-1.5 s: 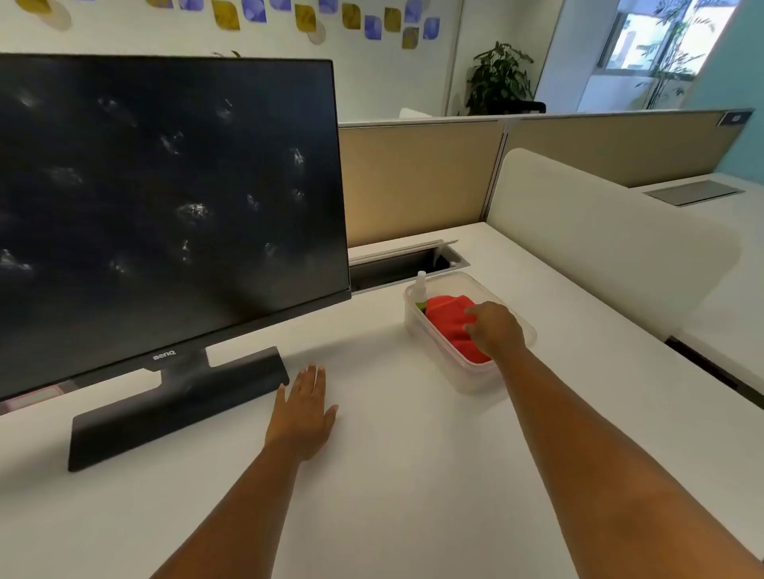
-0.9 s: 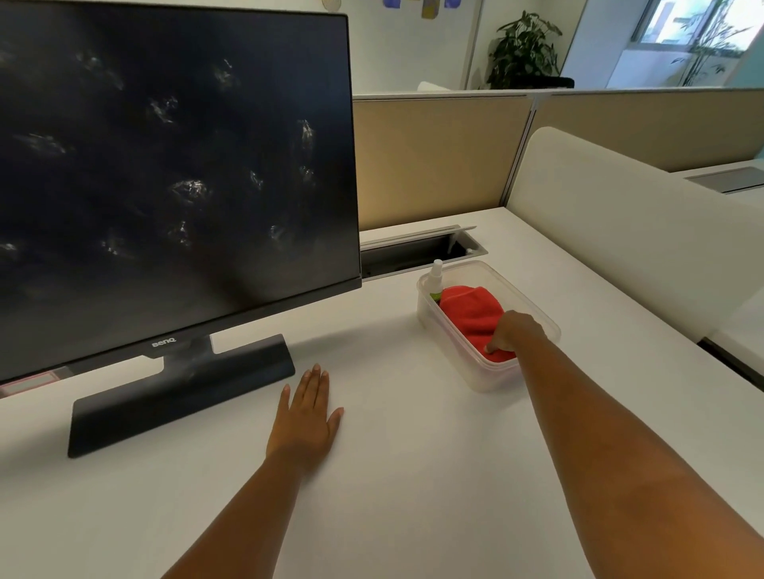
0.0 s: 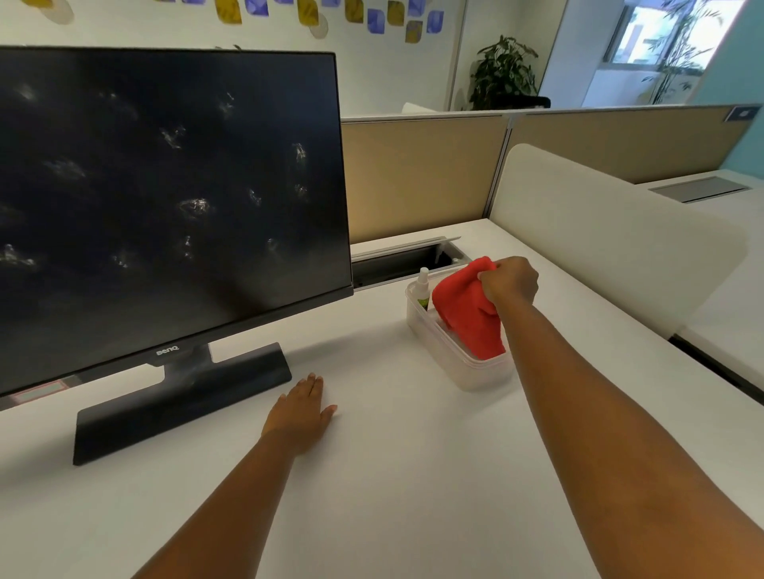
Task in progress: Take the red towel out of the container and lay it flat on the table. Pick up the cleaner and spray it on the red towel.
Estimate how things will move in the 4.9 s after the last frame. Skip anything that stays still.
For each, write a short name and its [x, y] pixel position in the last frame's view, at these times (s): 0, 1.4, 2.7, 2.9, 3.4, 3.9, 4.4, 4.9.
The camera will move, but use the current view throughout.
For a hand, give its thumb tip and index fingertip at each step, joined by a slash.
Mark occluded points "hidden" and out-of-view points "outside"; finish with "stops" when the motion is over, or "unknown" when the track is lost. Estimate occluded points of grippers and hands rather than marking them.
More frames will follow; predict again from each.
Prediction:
red towel: [468, 308] [242, 503] [242, 509] stops
small white spray bottle: [421, 293] [421, 293] [421, 293] [421, 293] [421, 293] [424, 298] [426, 276] [294, 355]
left hand: [331, 401]/[316, 370] [187, 536]/[124, 531] [252, 459]/[231, 413] [276, 436]/[251, 397] [288, 434]/[257, 393] [288, 436]/[257, 393] [289, 424]/[252, 385] [296, 383]/[268, 341]
right hand: [490, 266]/[497, 265] [321, 481]/[329, 446] [357, 371]/[351, 361] [399, 324]/[397, 311] [414, 289]/[433, 260] [424, 276]/[427, 267] [439, 250]/[438, 233] [291, 325]/[288, 302]

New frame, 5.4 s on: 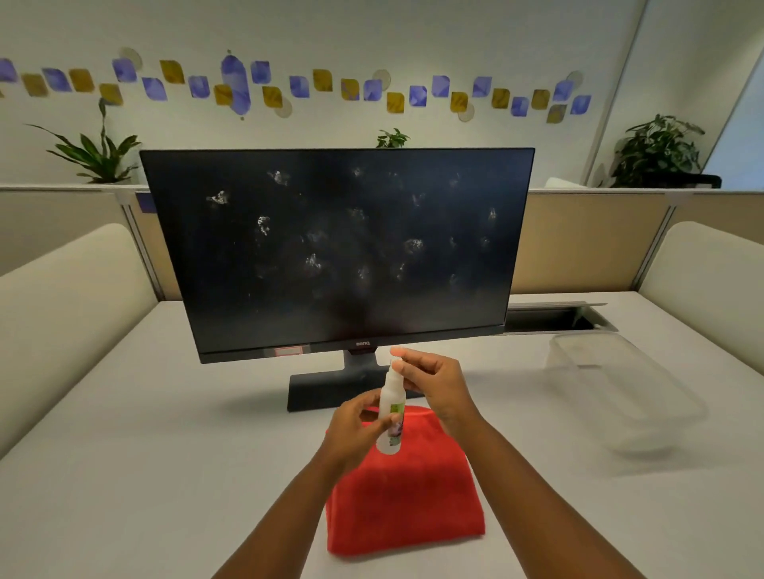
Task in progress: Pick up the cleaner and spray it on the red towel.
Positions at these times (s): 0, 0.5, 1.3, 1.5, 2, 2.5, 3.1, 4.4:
small white spray bottle: [392, 412] [421, 437] [428, 408] [428, 439] [426, 463] [393, 446] [400, 432] [433, 442]
left hand: [399, 414]/[394, 394] [424, 439]/[429, 424] [388, 436]/[364, 400] [379, 505]/[353, 429] [373, 505]/[343, 435] [370, 503]/[343, 435] [369, 501]/[339, 433] [368, 499]/[334, 440]
right hand: [396, 364]/[392, 350] [426, 383]/[415, 379] [425, 370]/[425, 352] [412, 400]/[406, 383] [396, 435]/[394, 411] [389, 446]/[374, 406] [406, 433]/[392, 400] [421, 454]/[421, 396]

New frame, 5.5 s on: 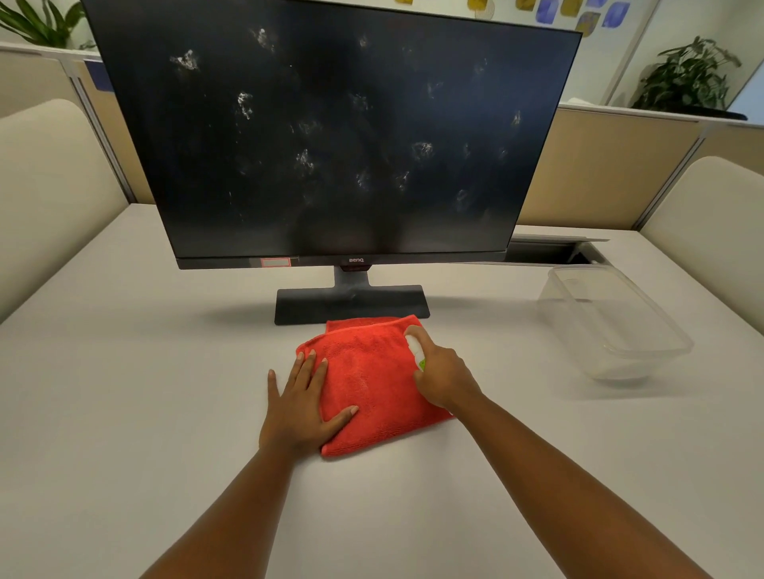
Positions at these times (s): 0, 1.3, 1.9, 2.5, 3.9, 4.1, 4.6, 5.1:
small white spray bottle: [420, 358] [419, 367] [385, 349] [404, 366] [435, 367] [438, 356] [482, 311] [477, 311]
left hand: [356, 406]/[324, 353] [339, 396]/[323, 353] [336, 394]/[319, 352] [338, 396]/[320, 352] [349, 401]/[323, 353] stops
right hand: [418, 366]/[408, 326] [408, 372]/[398, 330] [383, 354]/[372, 310] [397, 375]/[380, 332] [438, 373]/[418, 333] [429, 358]/[427, 313] [471, 310]/[487, 286] [463, 312]/[483, 288]

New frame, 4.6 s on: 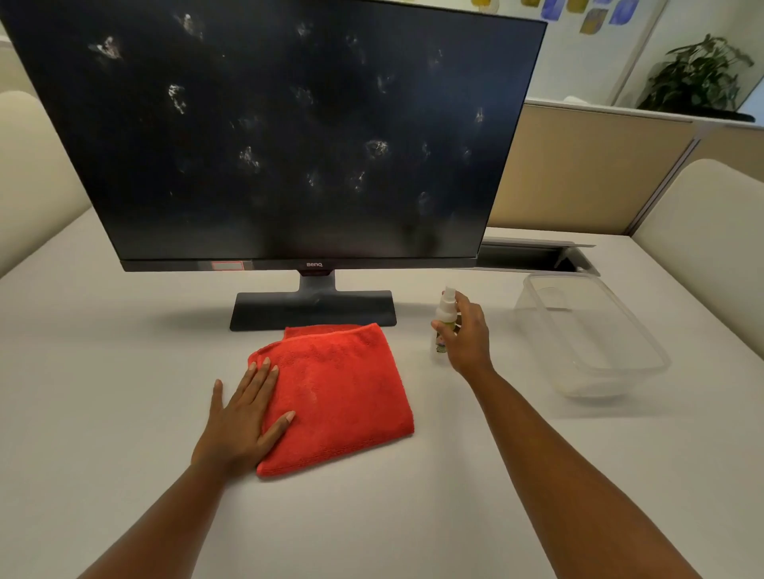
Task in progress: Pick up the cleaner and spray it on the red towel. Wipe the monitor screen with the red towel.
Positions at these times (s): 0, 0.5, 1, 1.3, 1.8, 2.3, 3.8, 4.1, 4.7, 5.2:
red towel: [334, 398] [334, 398] [334, 398] [334, 396] [334, 370] [323, 259] [267, 91] [227, 138] [197, 88] [201, 200]
left hand: [289, 416]/[267, 360] [288, 412]/[266, 359] [285, 416]/[271, 358] [284, 412]/[271, 358] [239, 359]/[222, 312] [104, 201]/[97, 149] [44, 11]/outside outside outside outside
right hand: [434, 320]/[453, 294] [427, 321]/[450, 296] [406, 364]/[426, 355] [361, 380]/[386, 379] [340, 335]/[349, 335] [310, 213]/[347, 200] [152, 53]/outside [130, 136]/[110, 71] [65, 63]/outside [110, 198]/[90, 152]

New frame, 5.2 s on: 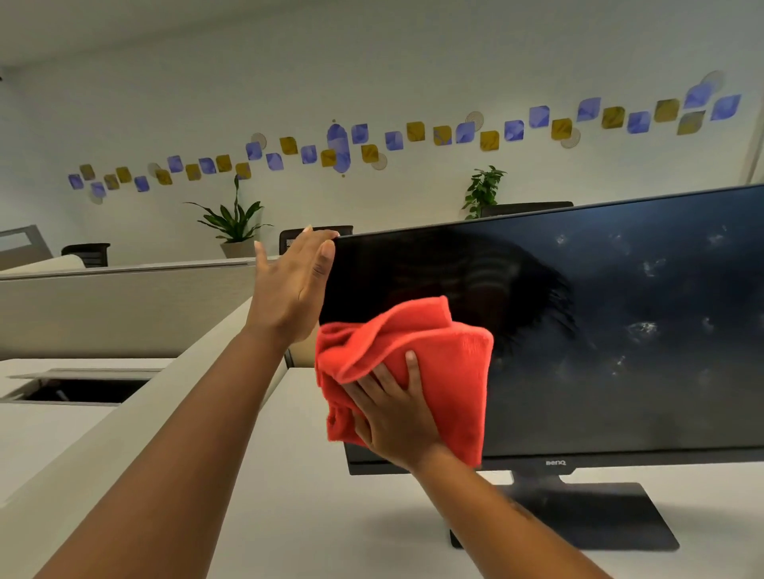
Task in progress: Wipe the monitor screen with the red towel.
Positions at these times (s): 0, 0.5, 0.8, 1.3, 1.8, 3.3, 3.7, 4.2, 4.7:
red towel: [406, 382] [418, 414] [421, 324] [558, 272] [544, 278] [637, 269] outside [647, 280] outside
left hand: [326, 238]/[335, 227] [340, 253]/[337, 222] [326, 241]/[339, 224] [357, 265]/[337, 218] [353, 265]/[334, 221] [548, 238]/[512, 192] [559, 239]/[516, 195] [551, 233]/[513, 201] [554, 232]/[515, 201]
right hand: [353, 405]/[342, 363] [368, 443]/[352, 401] [358, 342]/[352, 295] [481, 268]/[502, 214] [462, 273]/[490, 222] [562, 271]/[569, 219] [715, 242]/[756, 194] [548, 290]/[585, 224] [749, 214]/outside

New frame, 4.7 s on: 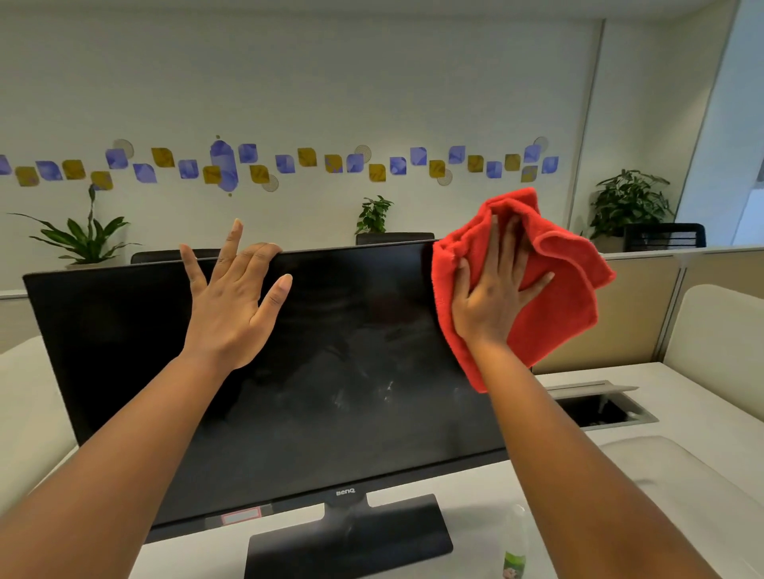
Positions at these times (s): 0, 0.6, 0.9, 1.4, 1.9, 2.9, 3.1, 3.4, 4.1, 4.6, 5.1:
red towel: [523, 289] [500, 420] [473, 369] [384, 391] [417, 366] [409, 384] [358, 393] [317, 435] [383, 389] [372, 386] [397, 357]
right hand: [463, 257]/[498, 223] [460, 377]/[496, 357] [424, 326]/[468, 302] [305, 402]/[349, 340] [338, 364]/[362, 312] [348, 359]/[377, 305] [286, 380]/[305, 316] [249, 450]/[243, 387] [322, 363]/[354, 306] [310, 361]/[352, 305] [324, 338]/[386, 273]

